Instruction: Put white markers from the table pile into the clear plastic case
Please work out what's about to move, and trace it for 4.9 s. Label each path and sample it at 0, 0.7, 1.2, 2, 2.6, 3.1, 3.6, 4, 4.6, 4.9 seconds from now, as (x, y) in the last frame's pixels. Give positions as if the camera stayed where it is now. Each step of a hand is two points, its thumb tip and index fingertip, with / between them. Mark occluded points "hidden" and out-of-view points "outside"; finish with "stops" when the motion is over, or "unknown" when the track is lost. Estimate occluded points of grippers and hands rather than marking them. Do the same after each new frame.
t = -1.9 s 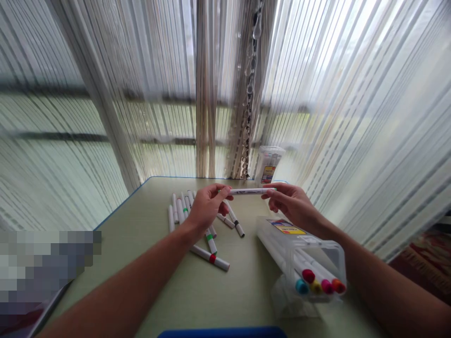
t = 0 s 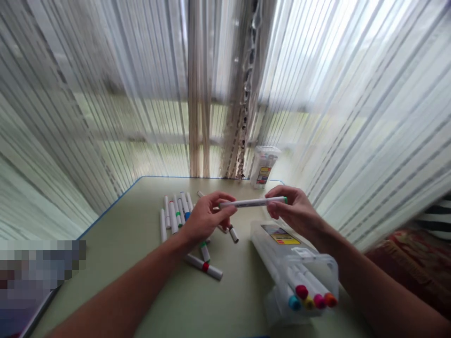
left hand: (238, 208)/(236, 202) (237, 208)/(232, 203) (239, 206)/(233, 199) (240, 208)/(236, 201) (241, 206)/(235, 199) (244, 216)/(240, 206) (242, 211)/(237, 205) (243, 213)/(237, 206) (238, 210)/(234, 204) (237, 207)/(232, 201)
right hand: (269, 206)/(268, 199) (272, 224)/(261, 208) (266, 204)/(260, 197) (269, 206)/(268, 199) (269, 200)/(263, 194) (266, 201)/(258, 198) (268, 201)/(261, 198) (268, 200)/(263, 197) (268, 207)/(264, 201) (267, 215)/(265, 205)

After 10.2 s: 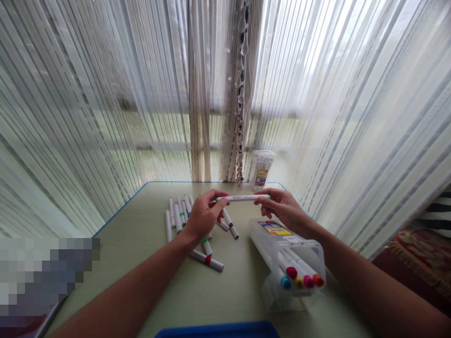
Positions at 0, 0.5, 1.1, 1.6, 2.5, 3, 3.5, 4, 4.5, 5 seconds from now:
white marker with green ends: (242, 198) (243, 198) (248, 194) (261, 202) (395, 271) (340, 281) (289, 261) (292, 261) (293, 262) (295, 265)
left hand: (229, 199)/(229, 198) (230, 200)/(229, 196) (232, 196)/(231, 197) (238, 201)/(238, 196) (243, 206)/(248, 211) (248, 213)/(248, 216) (247, 216)/(247, 219) (246, 217)/(245, 221) stops
right hand: (258, 199)/(254, 196) (257, 201)/(254, 196) (265, 195)/(262, 189) (281, 215)/(279, 204) outside (386, 326)/(379, 306) (303, 286)/(290, 260) (310, 278)/(291, 264) (311, 282)/(289, 262) (260, 169)/(258, 176)

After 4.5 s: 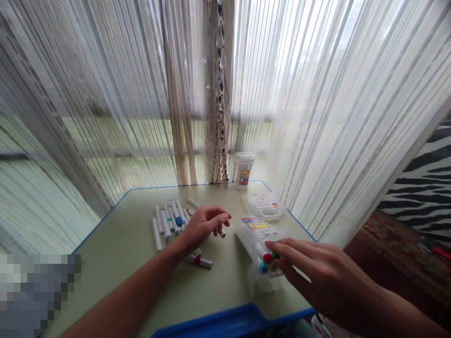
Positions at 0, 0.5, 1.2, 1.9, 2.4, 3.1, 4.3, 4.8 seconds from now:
white marker with pale lavender ends: (173, 218) (173, 218) (173, 218) (173, 218) (174, 234) (205, 199) (214, 194) (214, 195)
left hand: (230, 216)/(231, 220) (228, 216)/(229, 221) (172, 208)/(172, 205) (175, 212)/(170, 213) (175, 216)/(171, 212) (190, 190)/(188, 195) (199, 195)/(204, 193) (200, 195)/(205, 193)
right hand: (282, 264)/(266, 251) (241, 172)/(240, 178) (231, 198)/(232, 205) (231, 201)/(231, 206) (231, 201)/(232, 206) (232, 191)/(231, 200) (232, 195)/(231, 194) (233, 195)/(231, 193)

